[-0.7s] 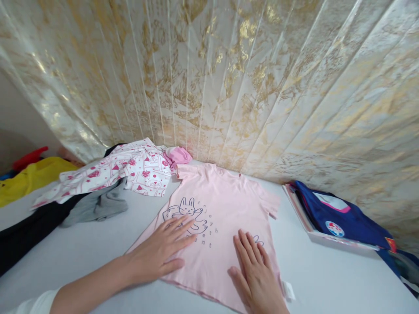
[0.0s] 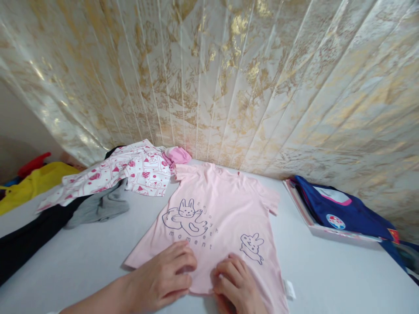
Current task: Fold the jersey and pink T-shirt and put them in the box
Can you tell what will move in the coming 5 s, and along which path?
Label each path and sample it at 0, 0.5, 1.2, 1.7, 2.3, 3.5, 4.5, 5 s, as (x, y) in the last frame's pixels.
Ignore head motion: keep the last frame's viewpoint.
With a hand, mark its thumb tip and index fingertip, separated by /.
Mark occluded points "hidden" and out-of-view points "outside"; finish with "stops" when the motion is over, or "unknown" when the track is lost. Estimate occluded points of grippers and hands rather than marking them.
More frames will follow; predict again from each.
left hand: (187, 285)/(190, 291) (208, 276)/(224, 269) (246, 285)/(261, 281) (241, 264)/(248, 258) (185, 191)/(184, 179) (207, 190)/(214, 179) (200, 168)/(199, 166) (196, 165)/(195, 161)
right hand: (222, 285)/(217, 294) (265, 260)/(255, 248) (241, 230)/(237, 213) (232, 221)/(236, 206) (230, 234)/(237, 214) (231, 189)/(239, 181) stops

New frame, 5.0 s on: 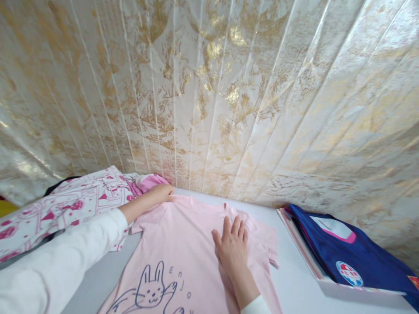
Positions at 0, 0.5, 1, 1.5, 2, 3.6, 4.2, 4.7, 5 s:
left hand: (176, 197)/(175, 192) (199, 248)/(194, 224) (197, 229)/(191, 210) (191, 220)/(188, 205) (196, 284)/(199, 251) outside outside/(150, 279) (182, 249)/(182, 228) (182, 238)/(181, 218)
right hand: (216, 232)/(228, 219) (208, 239)/(210, 222) (222, 221)/(225, 209) (229, 243)/(236, 227) (217, 265)/(222, 241) (132, 260)/(147, 230) outside/(255, 308) (227, 264)/(238, 244) (226, 251)/(235, 233)

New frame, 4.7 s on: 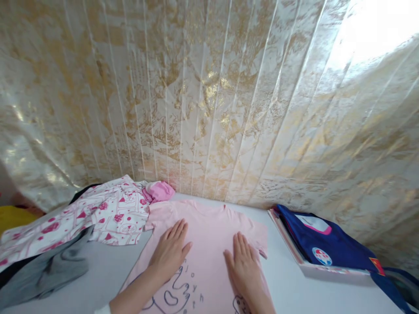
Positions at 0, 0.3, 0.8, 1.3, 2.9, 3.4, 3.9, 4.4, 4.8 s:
pink bunny-print T-shirt: (202, 270) (202, 270) (202, 270) (202, 270) (176, 255) (197, 236) (206, 244) stops
left hand: (188, 242)/(187, 225) (188, 233)/(186, 217) (191, 210)/(188, 201) (182, 208)/(180, 199) unknown
right hand: (225, 254)/(234, 239) (224, 244)/(232, 229) (222, 217)/(226, 207) (229, 218)/(234, 209) (159, 177)/(162, 179) (250, 168)/(251, 168) (244, 269)/(243, 253) unknown

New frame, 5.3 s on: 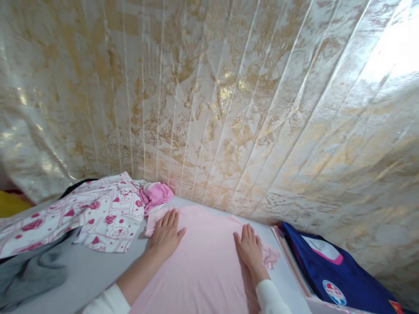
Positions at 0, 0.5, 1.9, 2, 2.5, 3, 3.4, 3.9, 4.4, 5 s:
pink bunny-print T-shirt: (203, 277) (203, 277) (196, 265) (200, 267) stops
left hand: (182, 229)/(177, 214) (186, 231)/(184, 216) (188, 232)/(181, 213) (187, 232)/(182, 213) (186, 232)/(181, 213) (203, 236)/(201, 219) (230, 232)/(236, 224) (236, 232)/(234, 220) (232, 228)/(235, 219) (232, 240)/(237, 228)
right hand: (237, 236)/(245, 227) (211, 222)/(203, 213) (197, 201)/(194, 201) (197, 205)/(192, 202) (189, 218)/(191, 207) (240, 233)/(244, 224) (233, 238)/(231, 225) (240, 234)/(245, 225) (236, 231)/(239, 221) (254, 246)/(258, 235)

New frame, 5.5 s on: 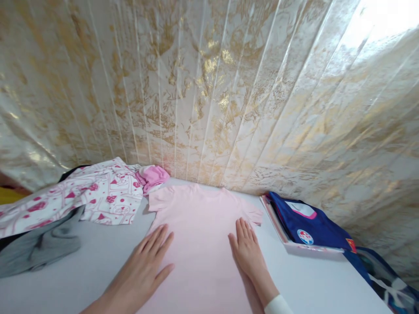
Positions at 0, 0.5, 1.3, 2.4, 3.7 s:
left hand: (174, 264)/(177, 235) (176, 287)/(184, 254) outside/(196, 304) outside outside
right hand: (230, 236)/(237, 222) (210, 279)/(215, 252) (233, 289)/(234, 263) outside (230, 257)/(227, 235)

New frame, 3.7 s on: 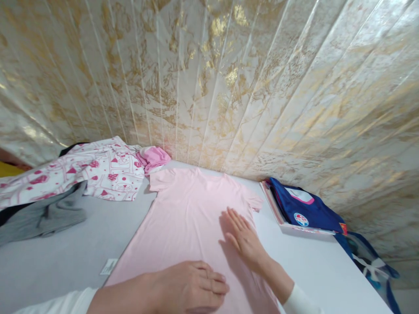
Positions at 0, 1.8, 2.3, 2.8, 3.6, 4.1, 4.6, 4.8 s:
pink bunny-print T-shirt: (196, 234) (196, 224) stops
right hand: (228, 233)/(225, 214) (231, 177)/(230, 179) (242, 184)/(242, 188) (242, 189)/(238, 184) (222, 241)/(225, 219) (215, 250)/(218, 225) (205, 189)/(199, 183) (217, 194)/(222, 185)

